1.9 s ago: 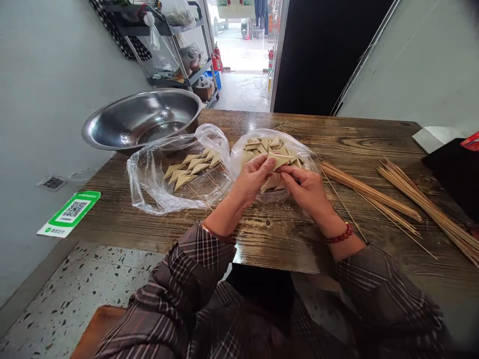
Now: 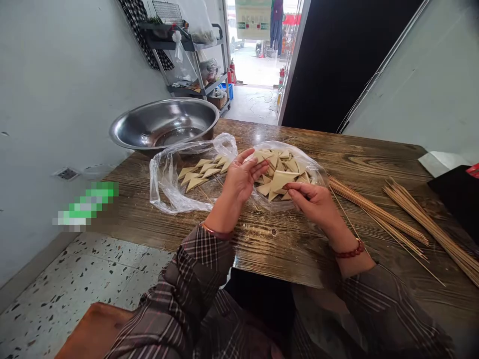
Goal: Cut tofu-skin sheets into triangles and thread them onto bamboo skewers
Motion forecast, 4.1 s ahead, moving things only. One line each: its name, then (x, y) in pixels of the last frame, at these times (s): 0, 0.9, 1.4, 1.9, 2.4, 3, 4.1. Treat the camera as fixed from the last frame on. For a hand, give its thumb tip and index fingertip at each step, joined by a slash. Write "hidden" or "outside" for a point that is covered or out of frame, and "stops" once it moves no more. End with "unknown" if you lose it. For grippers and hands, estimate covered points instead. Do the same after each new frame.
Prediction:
tofu-skin triangle: (261, 156) (262, 154) (263, 155) (265, 155) (263, 158) (265, 160) (271, 163)
left hand: (258, 159)/(256, 150) (257, 159)/(257, 149) (258, 158)/(259, 150) (262, 159)/(261, 151) (258, 152)/(264, 152) (264, 155)/(269, 157) (272, 159)/(278, 161)

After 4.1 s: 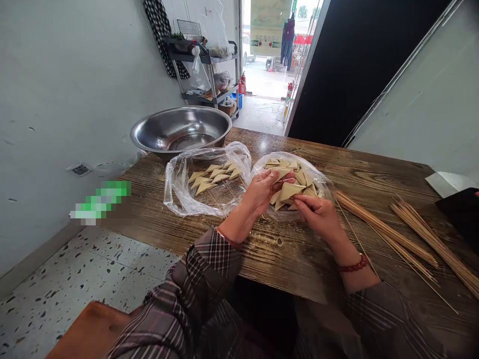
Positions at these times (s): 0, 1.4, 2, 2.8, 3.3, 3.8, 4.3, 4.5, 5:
bamboo skewer: (294, 197) (298, 194) (291, 196) (294, 197) (305, 192) (313, 189) (312, 188) (306, 194) (296, 202)
tofu-skin triangle: (289, 190) (293, 185) (285, 187) (290, 190) (301, 185) (310, 181) (308, 182) (302, 186) (291, 195)
tofu-skin triangle: (281, 173) (285, 172) (281, 174) (288, 178) (294, 173) (306, 168) (304, 168) (295, 174) (283, 185)
left hand: (282, 169)/(289, 171) (267, 159)/(281, 167) (281, 168)/(288, 169) (291, 172)/(295, 175) (287, 168)/(288, 168) (293, 198)/(297, 197) (281, 176)/(274, 172) (273, 168)/(266, 164) (266, 166)/(266, 162)
right hand: (295, 202)/(288, 203) (299, 197)/(292, 195) (292, 201)/(285, 200) (294, 198)/(292, 207) (304, 192)/(303, 202) (311, 187)/(308, 197) (310, 188)/(307, 196) (305, 193)/(303, 202) (295, 202)/(297, 213)

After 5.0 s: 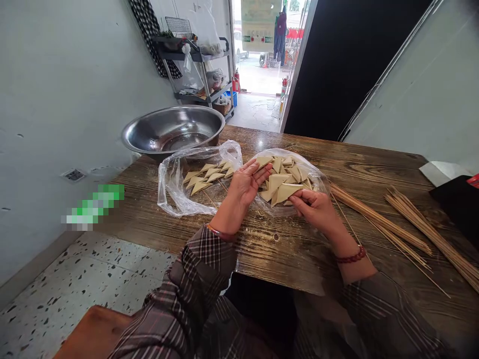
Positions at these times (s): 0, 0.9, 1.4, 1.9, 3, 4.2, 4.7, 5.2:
tofu-skin triangle: (263, 161) (263, 160) (265, 161) (267, 162) stops
left hand: (259, 164)/(259, 159) (259, 164)/(259, 157) (261, 164)/(260, 157) (264, 166)/(263, 159) (265, 160)/(269, 162) (273, 162)/(277, 167) (260, 158)/(275, 161) (267, 163)/(277, 164)
right hand: (290, 198)/(292, 208) (290, 197)/(290, 206) (290, 197)/(289, 206) (289, 197)/(289, 206) (289, 198)/(291, 209) (289, 197)/(293, 210) (290, 196)/(291, 208) (286, 198)/(282, 200)

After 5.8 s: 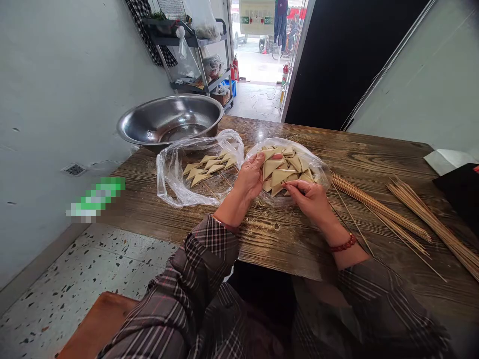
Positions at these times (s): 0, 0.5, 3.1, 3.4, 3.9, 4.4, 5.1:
bamboo skewer: (352, 219) (352, 219) (352, 219) (352, 219) (352, 219) (369, 209) (393, 194)
right hand: (286, 187)/(282, 191) (285, 185)/(281, 188) (261, 153)/(261, 152) (341, 163)/(336, 165) (333, 201)/(333, 202) (356, 200)/(355, 200) (375, 189)/(371, 189)

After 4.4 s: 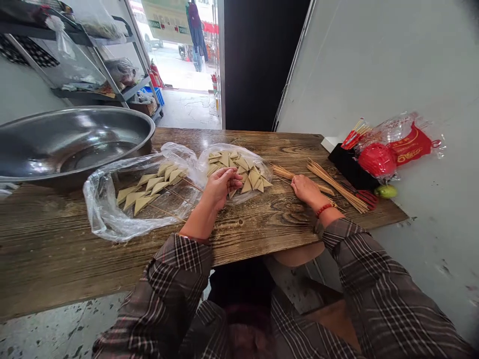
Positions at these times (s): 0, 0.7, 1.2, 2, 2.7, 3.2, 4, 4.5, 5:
bamboo skewer: (300, 190) (308, 173) (259, 170) (264, 170) (262, 171) (258, 171) (241, 178) stops
left hand: (234, 170)/(237, 171) (228, 169)/(230, 169) (234, 172)/(237, 171) (238, 192)/(233, 184) (230, 188)/(227, 187) (231, 168)/(229, 172) (223, 168)/(225, 164) (226, 167)/(226, 164) (234, 167)/(234, 169)
right hand: (292, 184)/(293, 184) (300, 173)/(299, 174) (252, 158)/(252, 161) (253, 167)/(251, 170) (254, 167)/(252, 169) (251, 172)/(246, 173) (243, 187)/(230, 179) stops

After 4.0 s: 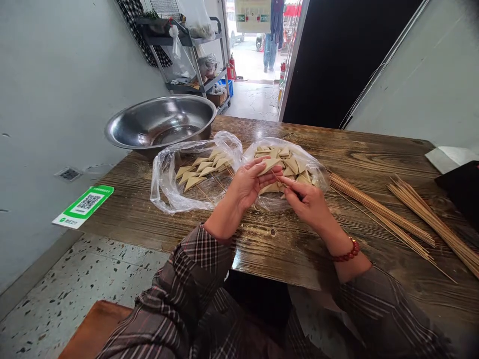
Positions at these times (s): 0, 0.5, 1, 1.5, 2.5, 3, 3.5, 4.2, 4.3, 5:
tofu-skin triangle: (269, 165) (272, 166) (276, 166) (280, 168) (278, 169) (279, 170) (278, 168) (272, 165) (270, 168) (277, 167)
left hand: (268, 163)/(271, 158) (271, 163)/(272, 159) (281, 165)/(280, 168) (283, 168)/(281, 175) (279, 164)/(281, 172) (281, 164)/(283, 172) (278, 163)/(280, 170) (270, 158)/(275, 160) (272, 159)/(276, 161) (279, 165)/(284, 166)
right hand: (285, 191)/(273, 178) (286, 191)/(274, 178) (286, 190)/(275, 178) (287, 188)/(276, 180) (284, 187)/(280, 190) (283, 186)/(280, 192) (283, 184)/(279, 192) (280, 188)/(276, 190) (279, 189)/(274, 190) (285, 187)/(275, 175)

